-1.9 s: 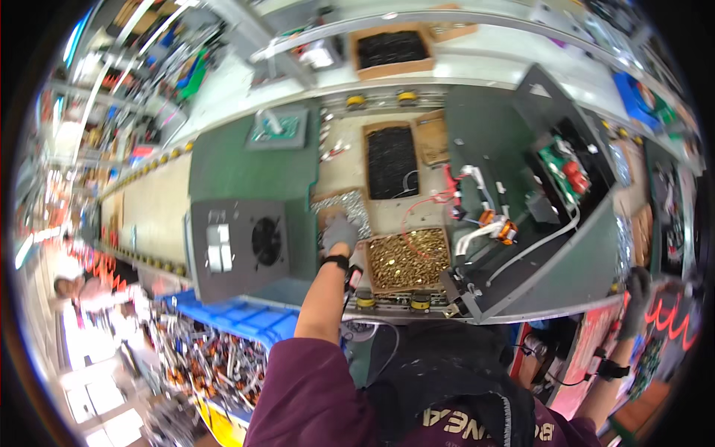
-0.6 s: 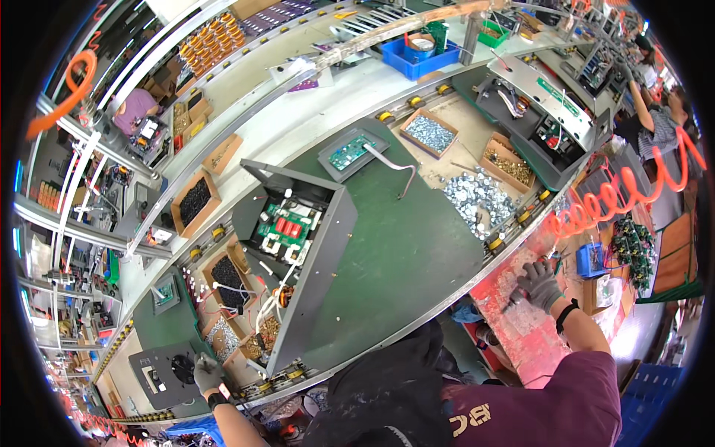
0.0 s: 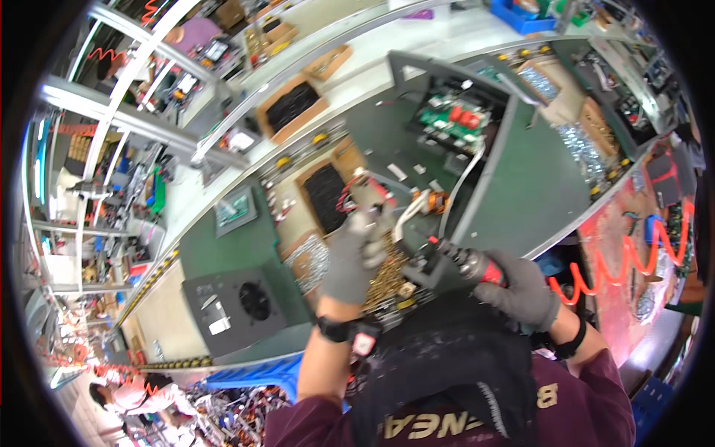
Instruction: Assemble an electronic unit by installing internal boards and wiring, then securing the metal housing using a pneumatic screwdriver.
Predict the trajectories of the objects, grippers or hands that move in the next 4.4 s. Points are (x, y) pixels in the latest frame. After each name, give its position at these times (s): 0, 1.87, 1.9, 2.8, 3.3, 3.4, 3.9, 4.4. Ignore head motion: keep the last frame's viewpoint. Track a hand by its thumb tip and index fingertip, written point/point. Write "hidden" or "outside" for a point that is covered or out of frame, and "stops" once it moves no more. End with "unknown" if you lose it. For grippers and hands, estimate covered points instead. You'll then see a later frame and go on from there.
red pneumatic screwdriver: (475, 265) (517, 256) (516, 254) (519, 249) (518, 246) (521, 246) (474, 263) (496, 278)
orange coil with white leads: (433, 202) (443, 202) (444, 202) (445, 193) stops
left hand: (359, 215)/(368, 227) (435, 212)/(440, 195) (436, 211)/(441, 197) (437, 196)/(439, 193) (439, 200)/(440, 196) (426, 203)/(432, 194) (381, 214)/(391, 232) (451, 237)/(445, 236)
right hand: (480, 295)/(480, 255) (510, 285)/(520, 252) (510, 284)/(520, 251) (510, 267)/(524, 240) (511, 273)/(529, 233) (516, 277)/(532, 231) (467, 300)/(480, 246) (486, 312)/(498, 265)

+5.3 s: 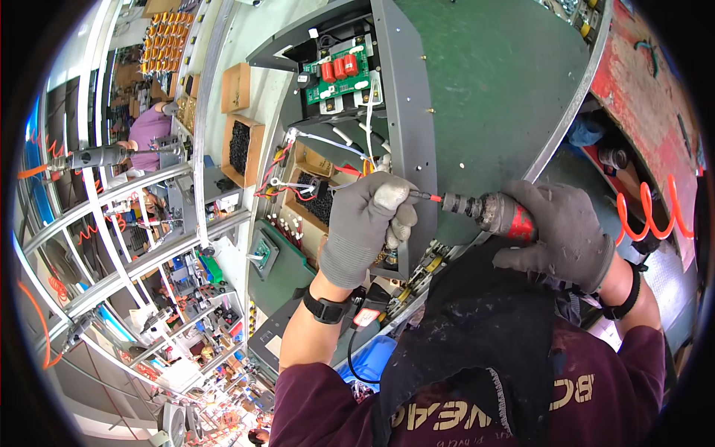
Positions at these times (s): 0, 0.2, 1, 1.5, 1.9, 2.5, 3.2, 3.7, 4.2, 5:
dark metal housing with circuit board: (374, 129) (374, 129) (374, 129) (374, 129) (374, 129) (374, 129) (413, 93) (405, 88) (386, 106) (389, 114)
red pneumatic screwdriver: (505, 217) (507, 217) (501, 186) (493, 175) (490, 172) (607, 121) hidden hidden hidden hidden
silver pneumatic wrench with long socket shaft: (95, 158) (95, 158) (95, 158) (95, 158) (95, 158) (95, 158) (95, 158) (93, 147) outside (345, 8)
left hand: (399, 179)/(410, 197) (433, 210)/(410, 178) (378, 186)/(374, 170) (380, 185)/(385, 154) (373, 187)/(380, 154) (368, 232)/(356, 206) (423, 225)/(429, 221) (417, 221)/(427, 217) (383, 234)/(400, 226) (382, 225)/(403, 225)
right hand: (504, 258)/(512, 197) (507, 257)/(512, 193) (511, 216)/(510, 174) (501, 198)/(499, 160) (500, 189)/(499, 158) (606, 120)/(612, 106) (151, 37)/(143, 29) (81, 162)/(90, 144) outside outside

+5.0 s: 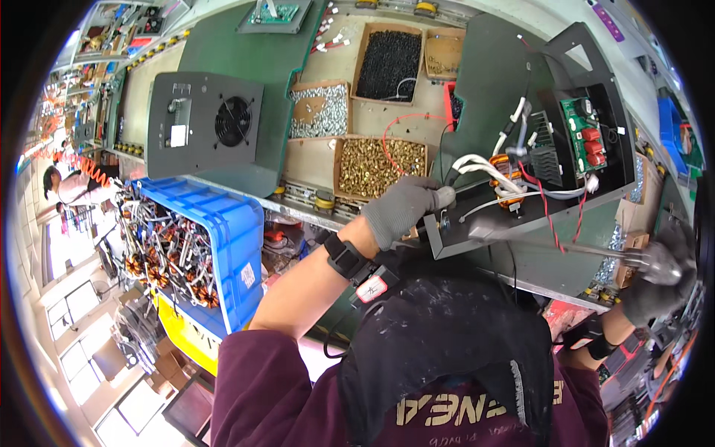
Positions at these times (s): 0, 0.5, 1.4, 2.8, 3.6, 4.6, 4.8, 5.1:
dark metal housing with circuit board: (542, 168) (542, 169) (540, 173) (553, 184) (556, 178) (583, 158) (568, 167) (570, 179)
silver pneumatic wrench with long socket shaft: (657, 264) (669, 288) (610, 196) (613, 209) (613, 216) hidden hidden hidden
left hand: (454, 191)/(450, 204) (453, 193)/(450, 202) (458, 194)/(452, 203) (469, 204)/(469, 205) (468, 190)/(470, 199) (446, 208)/(466, 205) (442, 193)/(457, 204) (442, 196)/(444, 185)

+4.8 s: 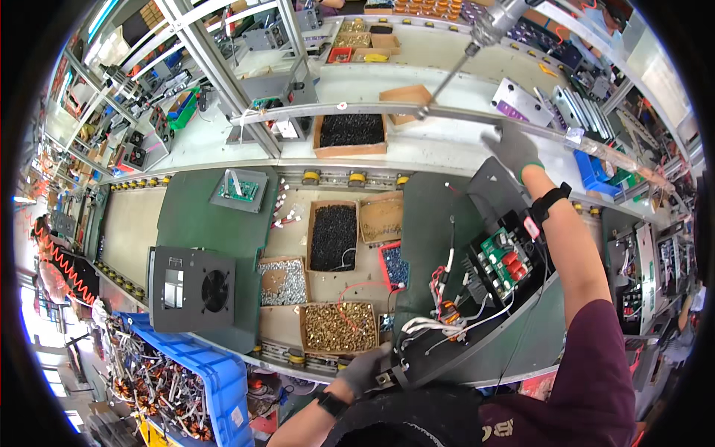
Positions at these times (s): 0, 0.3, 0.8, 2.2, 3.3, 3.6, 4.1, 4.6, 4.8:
dark metal housing with circuit board: (480, 291) (488, 295) (487, 308) (496, 278) stops
red pneumatic screwdriver: hidden hidden hidden hidden (617, 413) (594, 381) (585, 357) (575, 316) (588, 312)
left hand: (386, 340)/(401, 345) (388, 342)/(389, 332) (385, 324)/(362, 314) (333, 331)/(331, 328) (402, 339)/(402, 339) (453, 349)/(456, 353) (492, 339)/(501, 334) (497, 301)/(498, 335) (467, 263)/(479, 274)
right hand: (486, 135)/(499, 127) (550, 176)/(550, 168) (539, 371)/(548, 364) (558, 398)/(548, 392) (624, 411)/(633, 393) (618, 389)/(628, 350) (588, 357)/(595, 321) (591, 301)/(584, 291) (601, 301)/(592, 291)

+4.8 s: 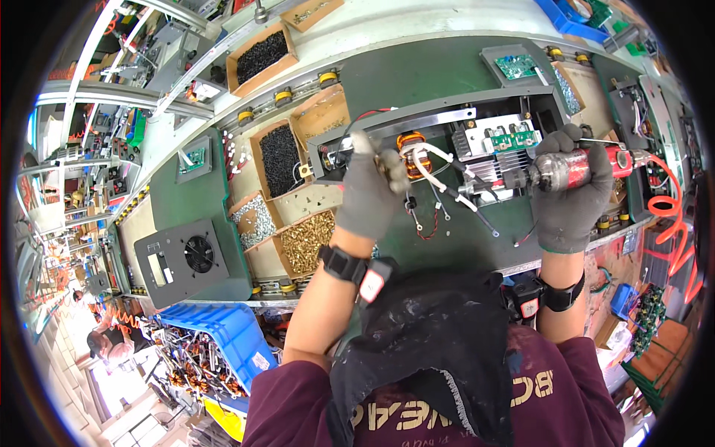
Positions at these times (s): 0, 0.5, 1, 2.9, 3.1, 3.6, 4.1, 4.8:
red pneumatic screwdriver: (581, 168) (592, 138) (536, 105) (605, 182) (595, 180) (594, 169) (592, 125) (575, 122)
flat silver metal strip: (413, 124) (415, 152) stops
left hand: (366, 132)/(401, 141) (393, 153)/(402, 163) (396, 153)/(401, 165) (465, 191)/(471, 184) (461, 196)/(470, 187) (472, 179)/(476, 173) (473, 146)/(474, 135) (479, 179)/(489, 169)
right hand: (597, 148)/(577, 133) (601, 124)/(579, 106) (493, 102)/(505, 80) (606, 169)/(598, 147) (603, 167)/(592, 150) (582, 160)/(576, 138) (572, 116)/(570, 87) (531, 128)/(540, 108)

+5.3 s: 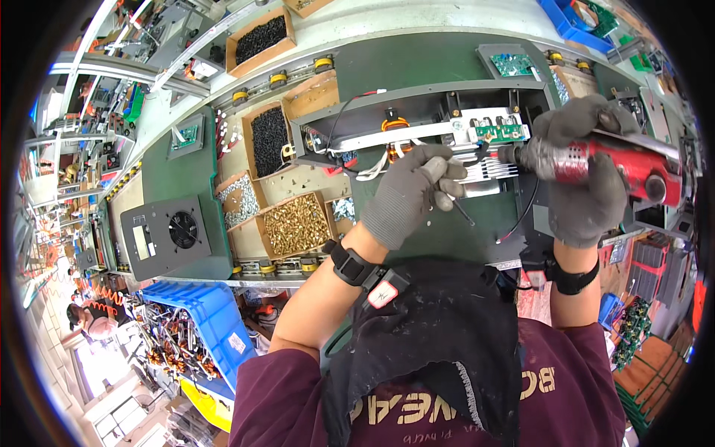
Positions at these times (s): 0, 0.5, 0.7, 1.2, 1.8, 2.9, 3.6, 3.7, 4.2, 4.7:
red pneumatic screwdriver: (598, 165) (597, 221) (592, 223) (601, 233) (606, 236) (606, 217) (586, 207) (601, 194) (620, 153) (648, 252)
left hand: (440, 158)/(451, 151) (455, 170)/(466, 183) (464, 171)/(473, 190) (483, 161)/(494, 187) (482, 169)/(494, 173) (455, 208)/(460, 202) (461, 198)/(473, 190) (469, 176)/(480, 171) (478, 179)/(488, 159) (482, 170)/(483, 174)
right hand: (592, 159)/(594, 107) (587, 233)/(600, 169) (585, 227)/(593, 162) (583, 249)/(603, 191) (589, 233)/(610, 188) (620, 208)/(611, 188) (598, 192)/(587, 173) (602, 182)/(593, 157) (601, 142)/(602, 114) (657, 259)/(656, 206)

